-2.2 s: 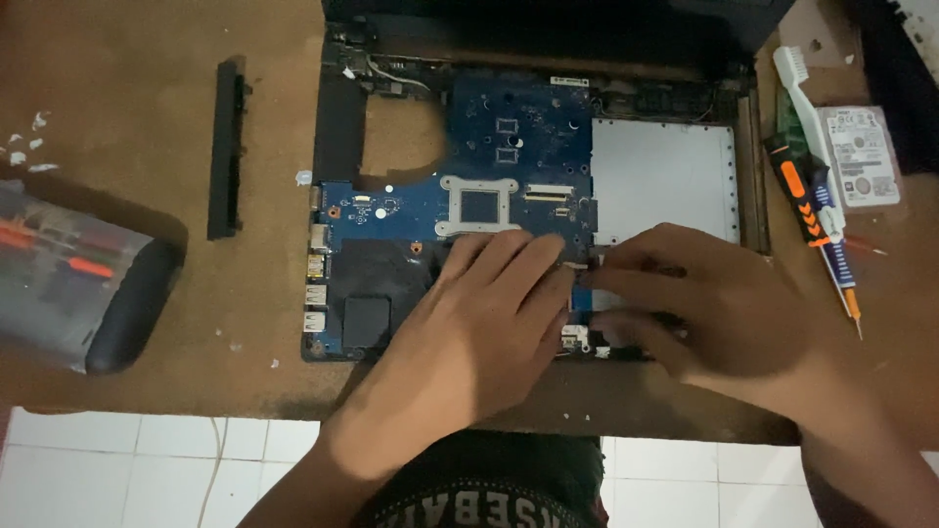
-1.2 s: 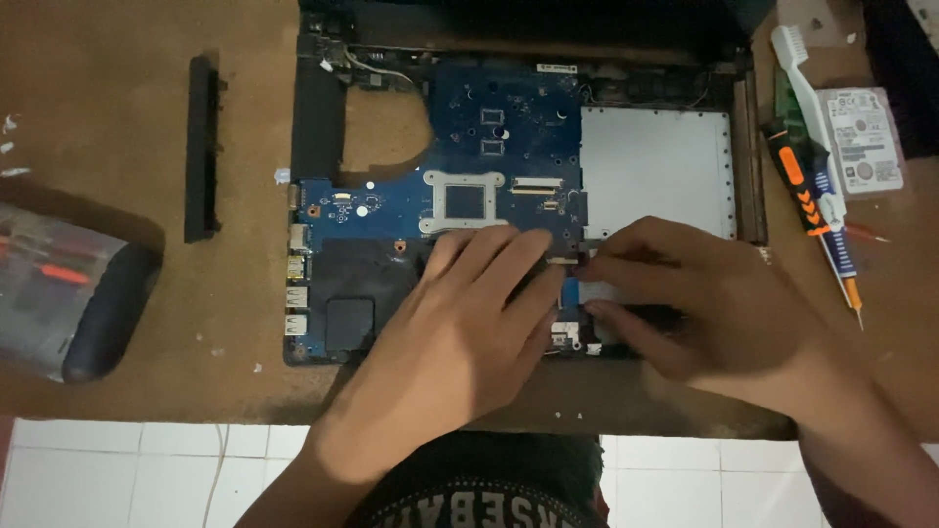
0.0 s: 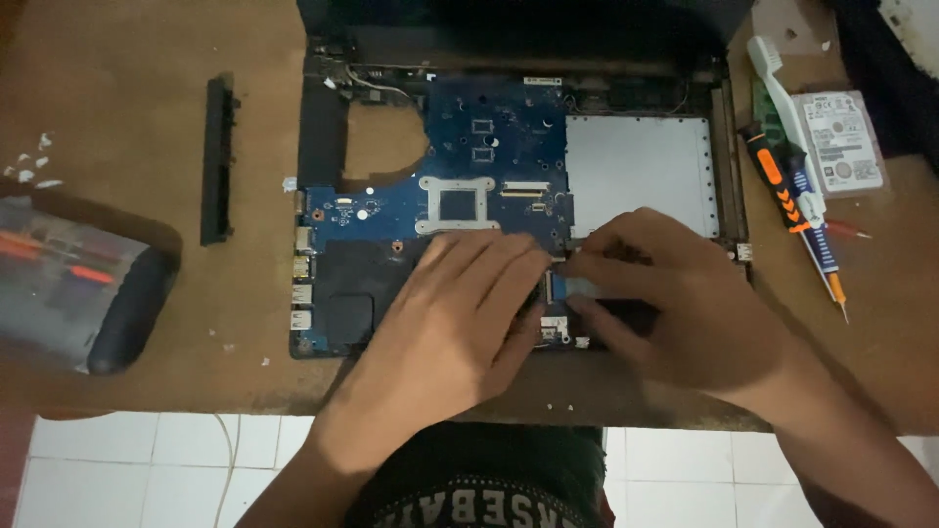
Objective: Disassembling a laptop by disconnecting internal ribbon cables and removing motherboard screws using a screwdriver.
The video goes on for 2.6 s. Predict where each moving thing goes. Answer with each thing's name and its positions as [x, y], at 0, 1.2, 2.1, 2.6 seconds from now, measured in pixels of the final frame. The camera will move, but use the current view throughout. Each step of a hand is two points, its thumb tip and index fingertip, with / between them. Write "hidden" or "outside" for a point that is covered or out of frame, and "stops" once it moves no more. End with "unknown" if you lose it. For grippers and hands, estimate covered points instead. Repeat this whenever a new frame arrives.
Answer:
wide white ribbon cable with blue tip: [590, 289] [625, 288] [632, 300] [643, 294]
left hand: [533, 300]/[547, 265] [546, 330]/[551, 288] [529, 381]/[524, 322] [545, 393]/[549, 287]
right hand: [576, 307]/[561, 275] [598, 308]/[573, 275] [567, 383]/[550, 298] outside

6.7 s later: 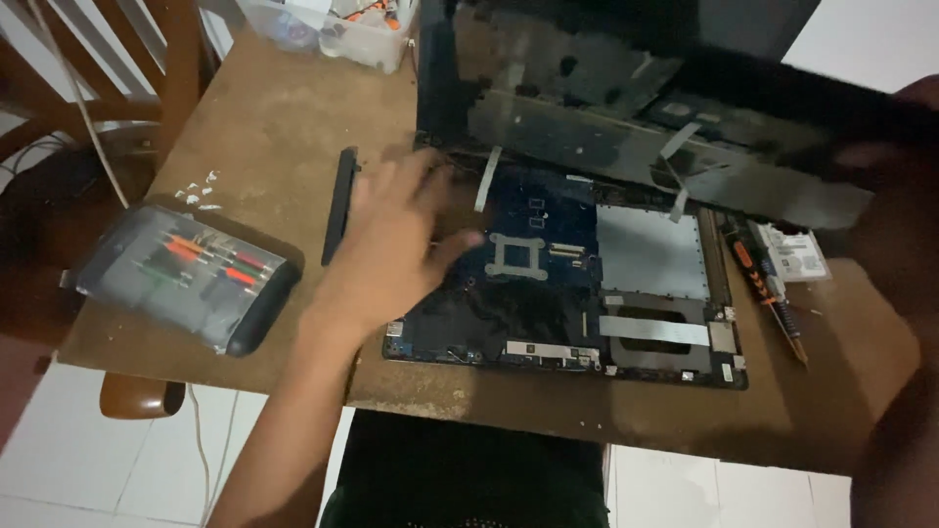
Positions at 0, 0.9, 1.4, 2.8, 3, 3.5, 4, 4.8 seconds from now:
black laptop keyboard top cover: [668, 117] [613, 150] [583, 169] [581, 203] [580, 205] [580, 197] [600, 205] [597, 207]
narrow white ribbon cable: [487, 179] [471, 180] [452, 195] hidden hidden hidden hidden hidden
left hand: [480, 239]/[459, 182] [450, 227]/[443, 207] [420, 205]/[391, 156] [409, 227]/[366, 163] [389, 216]/[412, 189] [458, 201]/[460, 204] [455, 201]/[450, 209] [456, 207]/[427, 191]
right hand: [822, 191]/[868, 141] [812, 191]/[767, 180] [749, 171]/[747, 191] [726, 241]/[692, 255] [733, 263]/[700, 252] [726, 251]/[708, 241] [589, 311]/[571, 277] [440, 224]/[456, 259]

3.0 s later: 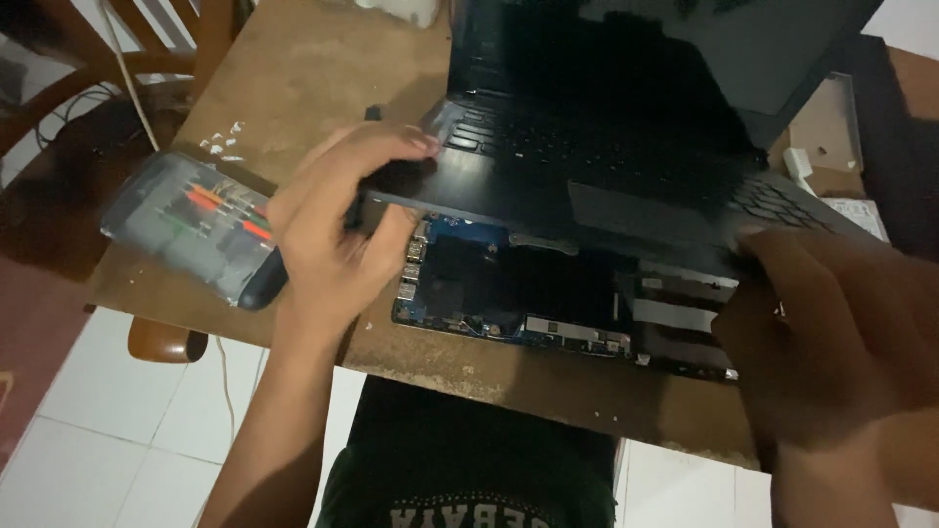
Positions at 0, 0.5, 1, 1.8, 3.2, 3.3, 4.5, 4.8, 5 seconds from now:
black laptop keyboard top cover: [613, 183] [615, 173] [637, 184] [632, 185] [635, 206] [637, 208] [608, 209] [621, 206] [634, 209]
narrow white ribbon cable: hidden hidden hidden hidden [456, 205] [455, 206] [448, 223] [452, 213] [453, 209]
left hand: [398, 181]/[425, 152] [474, 168]/[473, 171] [471, 169]/[464, 176] [472, 176]/[440, 154] [432, 194]/[408, 180] [432, 201]/[406, 189] [425, 229]/[390, 226] [435, 213]/[415, 221] [440, 212]/[427, 220]
right hand: [789, 263]/[750, 248] [783, 249]/[761, 235] [612, 303]/[597, 264] [464, 198]/[478, 236] [489, 209]/[501, 234] [492, 213]/[502, 236] [488, 216]/[497, 235] [456, 197]/[473, 225] [457, 190]/[473, 219]

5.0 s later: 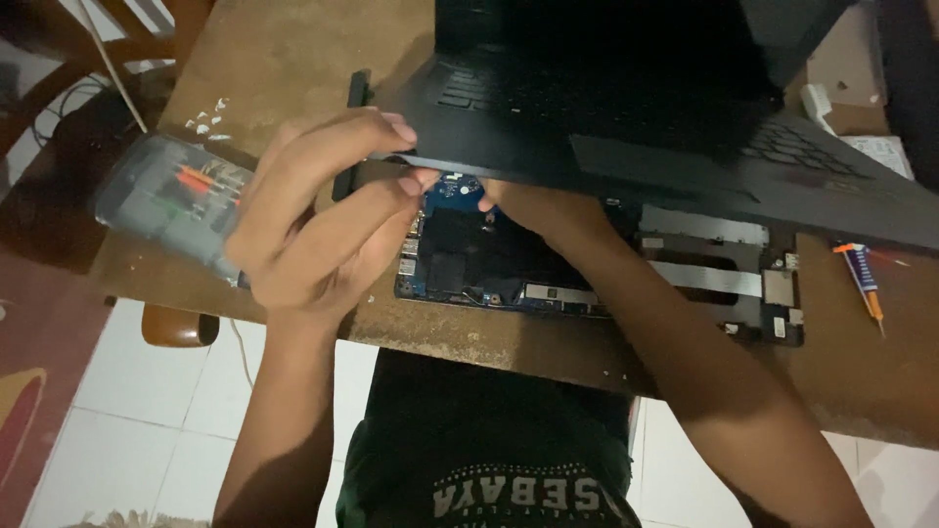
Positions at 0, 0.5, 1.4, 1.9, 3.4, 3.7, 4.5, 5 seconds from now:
black laptop keyboard top cover: [631, 147] [651, 144] [634, 130] [617, 130] [600, 125] [599, 119] [579, 116] [579, 117]
narrow white ribbon cable: [450, 175] [451, 163] [451, 154] [453, 161] [452, 172] [456, 175] hidden hidden
left hand: [424, 166]/[410, 174] [417, 146]/[401, 159] [417, 130]/[409, 146] [414, 143]/[410, 144] [424, 136]/[410, 148] [429, 138]/[412, 151] [426, 138]/[404, 153] [420, 139]/[405, 151]
right hand: [452, 154]/[472, 185] [449, 150]/[480, 205] [460, 152]/[454, 157] [457, 158]/[485, 175] [447, 160]/[497, 119] [454, 154]/[498, 118] [474, 151]/[503, 134] [472, 163]/[499, 153]

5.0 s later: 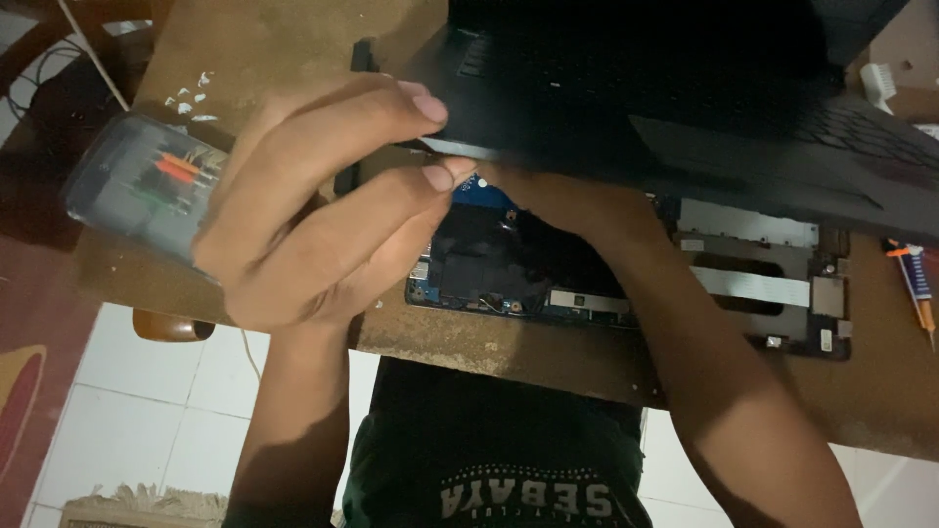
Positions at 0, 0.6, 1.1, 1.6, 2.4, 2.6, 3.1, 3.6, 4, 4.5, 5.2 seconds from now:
black laptop keyboard top cover: [668, 125] [655, 121] [653, 127] [658, 131] [663, 136] [689, 138] [693, 139] [702, 132] [707, 137] [696, 132] [686, 135]
left hand: [452, 145]/[434, 164] [453, 164]/[438, 173] [464, 162]/[434, 169] [455, 167]/[433, 171] [452, 146]/[434, 165] [465, 158]/[439, 169] [458, 147]/[438, 168] [449, 133]/[433, 165] [440, 134]/[429, 165] [453, 136]/[430, 159] [447, 148]/[436, 163]
right hand: [494, 152]/[521, 138] [499, 181]/[518, 203] [495, 175]/[524, 203] [478, 175]/[513, 144] [480, 128]/[505, 148] [475, 115]/[500, 140] [471, 126]/[494, 158] [473, 132]/[492, 170] [484, 135]/[498, 178] [495, 152]/[506, 198] [498, 162]/[509, 215]

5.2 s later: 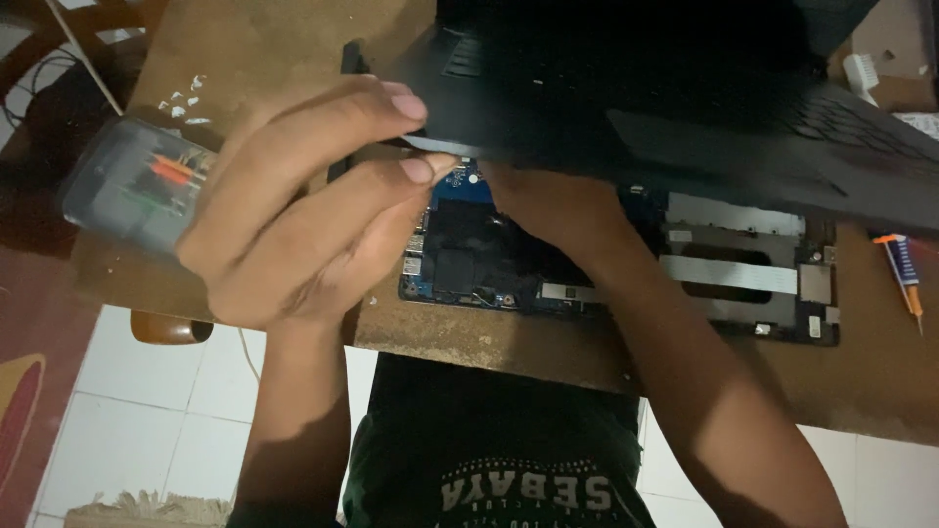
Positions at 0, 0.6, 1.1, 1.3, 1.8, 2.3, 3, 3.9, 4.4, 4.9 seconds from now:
black laptop keyboard top cover: [653, 123] [633, 125] [622, 125] [621, 127] [622, 124] [599, 123] [618, 120] [629, 121] stops
right hand: [486, 159]/[498, 211] [488, 149]/[500, 196] [512, 150]/[520, 181] [511, 154]/[520, 185] [516, 160]/[524, 189] [513, 161]/[523, 191] [514, 168]/[525, 199] [513, 170]/[524, 201] [514, 170]/[527, 202] [520, 174]/[532, 205]

